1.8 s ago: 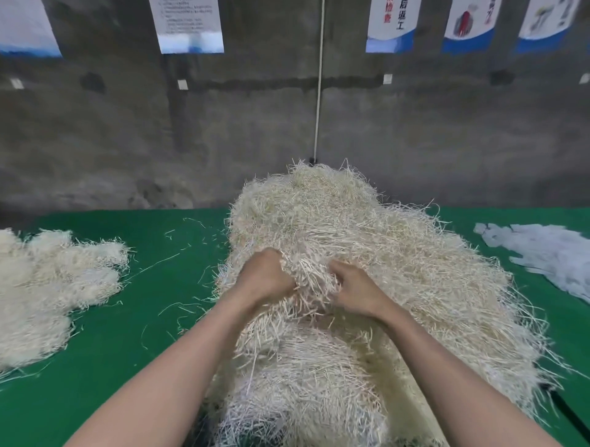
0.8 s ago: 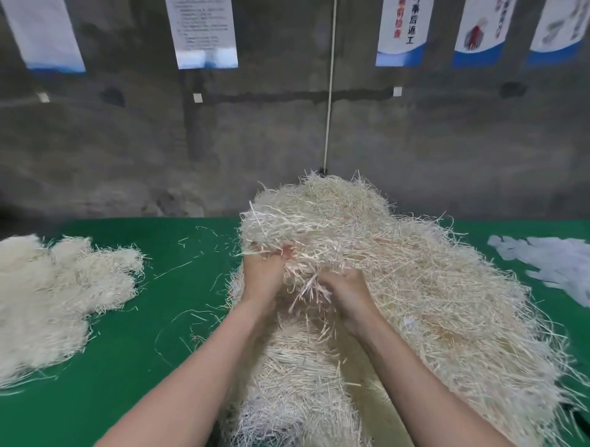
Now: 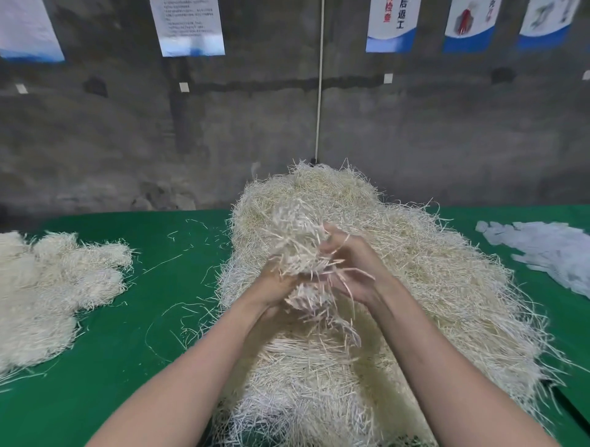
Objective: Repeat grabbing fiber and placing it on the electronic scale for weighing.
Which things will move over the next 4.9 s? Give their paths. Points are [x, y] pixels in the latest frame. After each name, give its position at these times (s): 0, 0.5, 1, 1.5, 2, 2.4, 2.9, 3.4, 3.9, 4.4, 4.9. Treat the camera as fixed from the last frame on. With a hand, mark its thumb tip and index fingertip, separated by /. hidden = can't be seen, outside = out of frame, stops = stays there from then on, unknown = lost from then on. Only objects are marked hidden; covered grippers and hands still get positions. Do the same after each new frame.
ball of pale straw-like fiber: [304, 263] [291, 251] [291, 269] [295, 257] [225, 369] outside outside outside stops
left hand: [317, 274]/[303, 255] [311, 239]/[319, 241] [314, 254]/[305, 256] [315, 304]/[299, 282] [205, 344]/[191, 322] outside/[157, 439] outside outside/[127, 445] outside/[129, 430] outside/[133, 424] [157, 398]/[163, 392]
right hand: [310, 250]/[302, 223] [306, 314]/[306, 321] [324, 280]/[325, 254] [309, 260]/[309, 251] [197, 399]/[235, 305] outside/[189, 439] outside outside/[224, 443] outside/[206, 435] outside/[206, 435] [229, 441]/[225, 413]

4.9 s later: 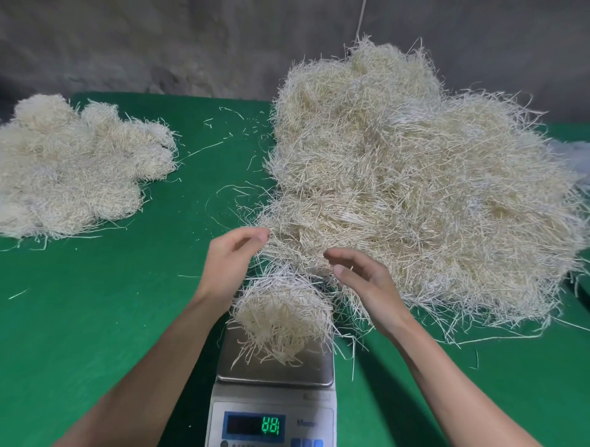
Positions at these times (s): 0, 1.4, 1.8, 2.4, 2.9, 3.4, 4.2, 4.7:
small tuft of pale fiber: hidden [418, 161] [407, 157] [397, 150] [366, 140] [362, 138] [352, 116] [337, 152]
left hand: [267, 234]/[274, 229] [417, 151]/[411, 137] [402, 129]/[408, 135] [402, 173]/[392, 162] [376, 140]/[352, 148] [371, 117]/[367, 126] [354, 97]/[351, 93] [316, 154]/[322, 149]
right hand: [329, 269]/[324, 251] [454, 140]/[455, 134] [444, 136]/[460, 97] [406, 163]/[412, 118] [437, 197]/[428, 140] [378, 152]/[380, 127] [336, 162]/[357, 81] [359, 171]/[361, 164]

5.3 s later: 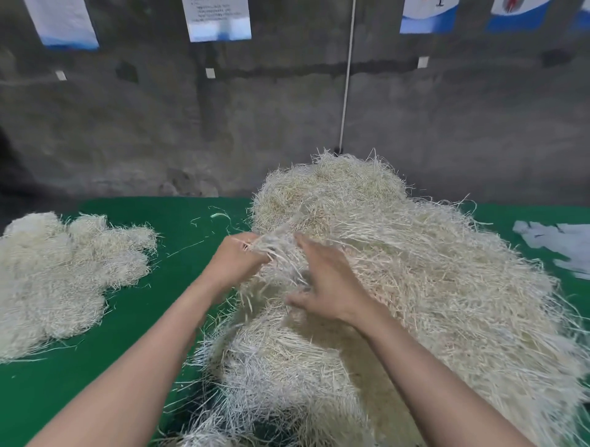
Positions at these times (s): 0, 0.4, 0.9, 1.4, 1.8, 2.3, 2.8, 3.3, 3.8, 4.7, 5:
ball of pale straw-like fiber: [207, 435] [207, 435] [207, 435] [207, 435] [207, 435] [207, 435] [207, 435] [207, 435] [207, 435] outside outside
small tuft of pale fiber: [275, 256] [239, 254] [266, 246] [252, 228] [256, 295] [193, 252] [232, 281] [195, 338] outside hidden hidden
left hand: [266, 259]/[272, 253] [249, 251]/[257, 245] [275, 246]/[274, 234] [252, 238]/[257, 229] [264, 308]/[268, 281] [209, 247]/[198, 242] [227, 279]/[231, 274] [185, 320]/[196, 306] [181, 442]/[176, 412] outside/[173, 397] [165, 446]/[177, 424]
right hand: [281, 298]/[291, 238] [326, 283]/[323, 268] [312, 300]/[314, 269] [260, 301]/[252, 303] [256, 285]/[247, 284] [314, 313]/[316, 328] [199, 269]/[227, 226] [201, 332]/[217, 309] outside/[201, 430] outside/[231, 412] [218, 431]/[208, 417]

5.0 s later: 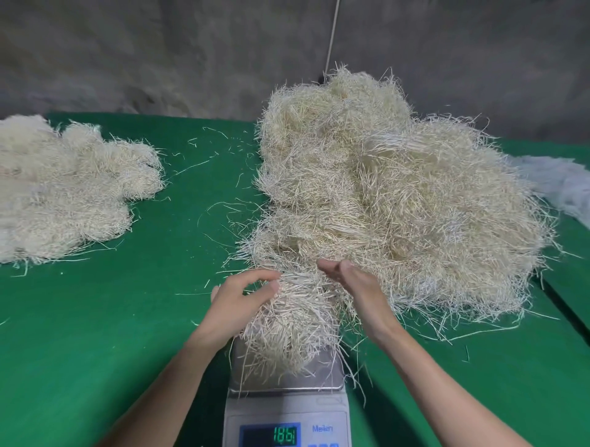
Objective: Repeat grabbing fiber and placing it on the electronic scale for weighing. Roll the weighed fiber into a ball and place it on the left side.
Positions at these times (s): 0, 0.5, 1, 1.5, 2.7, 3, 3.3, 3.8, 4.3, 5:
ball of pale straw-like fiber: [290, 327] [283, 346] [287, 335] [287, 335] [273, 339] [272, 344] [275, 293] [317, 264] [309, 230] [310, 237]
left hand: [281, 281]/[285, 269] [268, 306]/[281, 306] [263, 286]/[271, 280] [259, 258]/[268, 249] [240, 285]/[235, 284] [249, 297]/[236, 287] [272, 234]/[290, 252] [311, 201]/[331, 218] [273, 199]/[326, 216] [309, 202]/[323, 202]
right hand: [330, 264]/[314, 260] [301, 316]/[299, 308] [322, 283]/[307, 274] [341, 260]/[323, 246] [270, 365]/[263, 292] [292, 352]/[273, 316] [275, 297]/[257, 256] [303, 215]/[306, 205] [319, 203]/[322, 188] [285, 220]/[279, 193]

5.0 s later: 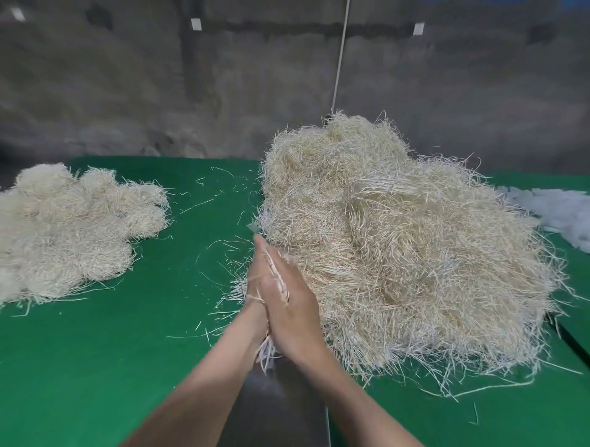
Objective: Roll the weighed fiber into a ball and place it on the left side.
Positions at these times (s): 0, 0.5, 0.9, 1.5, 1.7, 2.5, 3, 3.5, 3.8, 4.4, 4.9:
ball of pale straw-like fiber: [275, 290] [285, 291] [302, 323] [296, 284] [306, 311] [305, 282] [322, 304] [312, 296] [325, 276] [310, 295] [316, 279]
left hand: [288, 248]/[304, 248] [278, 267]/[291, 280] [287, 269]/[296, 282] [280, 247]/[309, 263] [291, 264]/[304, 272] [284, 241]/[305, 263] [297, 253]/[305, 268] [304, 238]/[297, 274] [297, 252]/[300, 257] [286, 250]/[303, 270] [286, 256]/[292, 263]
right hand: [257, 270]/[253, 243] [274, 282]/[286, 281] [289, 260]/[304, 233] [308, 263]/[303, 257] [293, 249]/[308, 222] [316, 279]/[308, 280] [325, 253]/[318, 277] [319, 258]/[314, 239] [343, 243]/[334, 255] [317, 276]/[313, 286] [335, 240]/[329, 252]

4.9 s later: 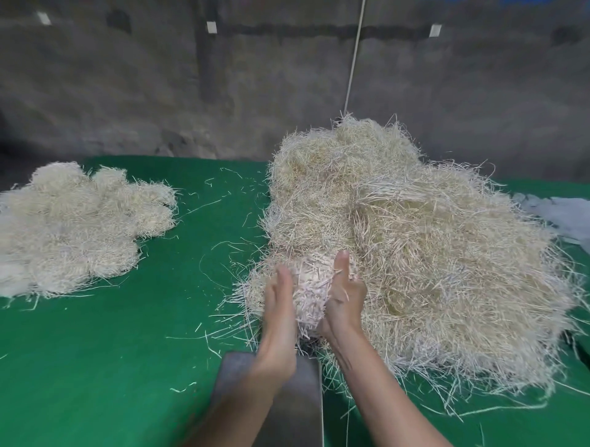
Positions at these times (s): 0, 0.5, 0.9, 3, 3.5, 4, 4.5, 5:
ball of pale straw-like fiber: [312, 288] [305, 313] [310, 325] [154, 228] [130, 242] [126, 238] stops
left hand: [281, 263]/[291, 268] [291, 263]/[319, 284] [297, 281]/[311, 311] [149, 223]/[151, 236] [127, 241]/[109, 245] [128, 264]/[141, 253] [230, 265]/[235, 272] [338, 238]/[346, 236]
right hand: [336, 247]/[330, 259] [314, 295]/[303, 321] [321, 305]/[325, 327] unknown

